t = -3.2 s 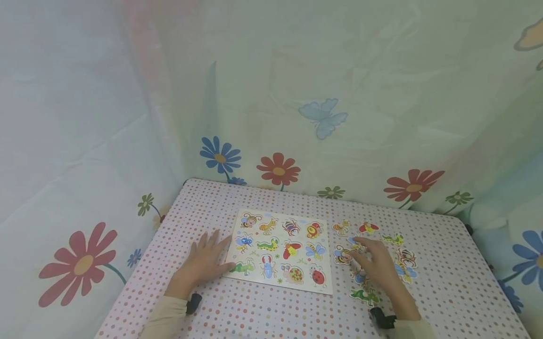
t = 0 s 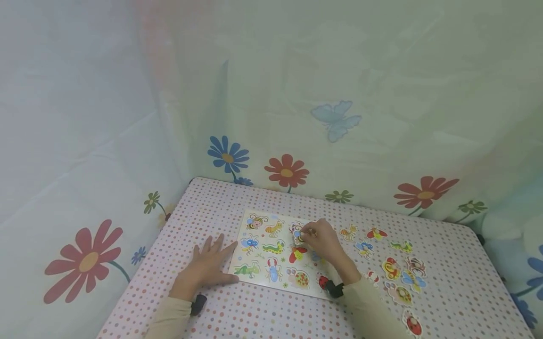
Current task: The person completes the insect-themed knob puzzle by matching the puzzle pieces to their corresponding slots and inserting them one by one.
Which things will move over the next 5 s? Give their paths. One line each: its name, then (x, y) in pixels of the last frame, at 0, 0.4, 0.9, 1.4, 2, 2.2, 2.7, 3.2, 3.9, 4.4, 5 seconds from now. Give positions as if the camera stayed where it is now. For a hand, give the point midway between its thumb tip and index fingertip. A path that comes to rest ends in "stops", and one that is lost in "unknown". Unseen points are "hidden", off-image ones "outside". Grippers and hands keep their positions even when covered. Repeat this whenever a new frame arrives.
bee puzzle piece: (298, 232) (275, 227) (257, 221) stops
right hand: (313, 235) (289, 226) (270, 220) (266, 220) (265, 222) (266, 222) (266, 221) (277, 219) (307, 225) (338, 225) (357, 221)

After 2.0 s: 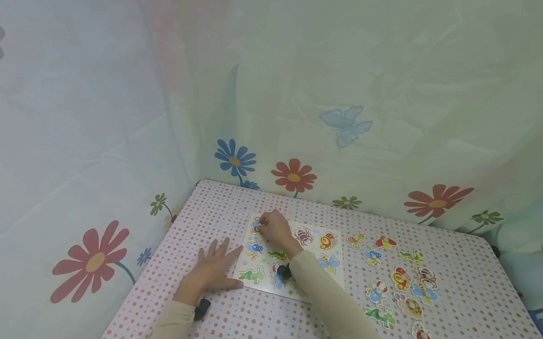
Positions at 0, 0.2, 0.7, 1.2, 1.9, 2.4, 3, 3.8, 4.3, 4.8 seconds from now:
right hand: (271, 227) (271, 227) (272, 226) (283, 224) (314, 230) (345, 232) (365, 228) (368, 235) stops

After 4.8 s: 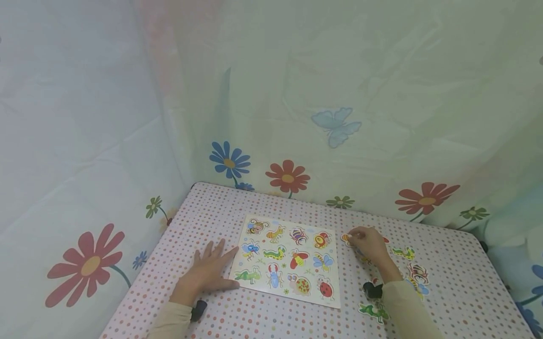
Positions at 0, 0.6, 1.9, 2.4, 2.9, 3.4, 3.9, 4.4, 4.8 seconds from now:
orange ant puzzle piece: (349, 237) (339, 234) (283, 229) (274, 232) stops
right hand: (361, 236) (351, 232) (294, 228) (285, 231) (284, 233) (284, 233) (284, 233) (285, 232) (296, 227)

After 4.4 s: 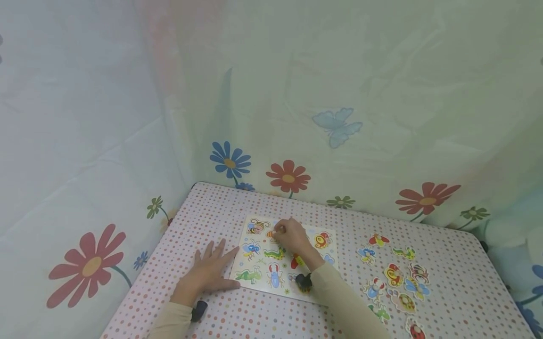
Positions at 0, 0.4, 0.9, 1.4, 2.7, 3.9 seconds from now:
right hand: (286, 232) (297, 227) (325, 231) (353, 239) (433, 262) (435, 274)

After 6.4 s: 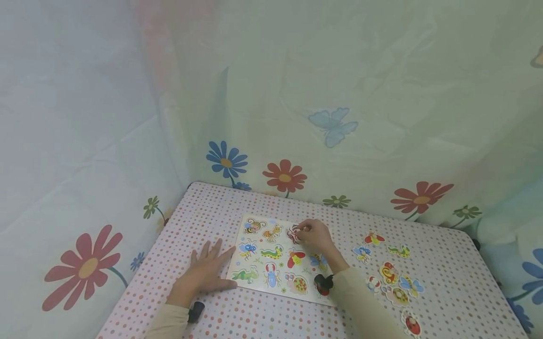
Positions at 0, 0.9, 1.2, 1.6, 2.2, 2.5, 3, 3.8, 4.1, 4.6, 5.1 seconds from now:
right hand: (310, 232) (307, 235) (307, 235) (307, 235) (313, 232) (328, 230) (354, 234) (393, 236) (404, 246) (406, 265) (403, 271)

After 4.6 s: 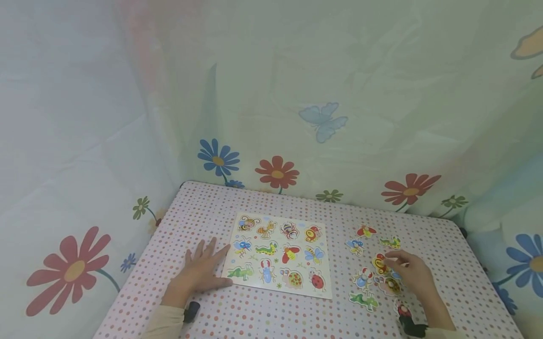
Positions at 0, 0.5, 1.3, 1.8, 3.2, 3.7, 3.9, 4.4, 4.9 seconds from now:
red and yellow bug puzzle piece: (381, 263) (380, 264) (381, 263) (378, 259) (322, 231) (314, 231) stops
right hand: (397, 256) (395, 262) (396, 261) (392, 256) (335, 229) (329, 230) (327, 231) stops

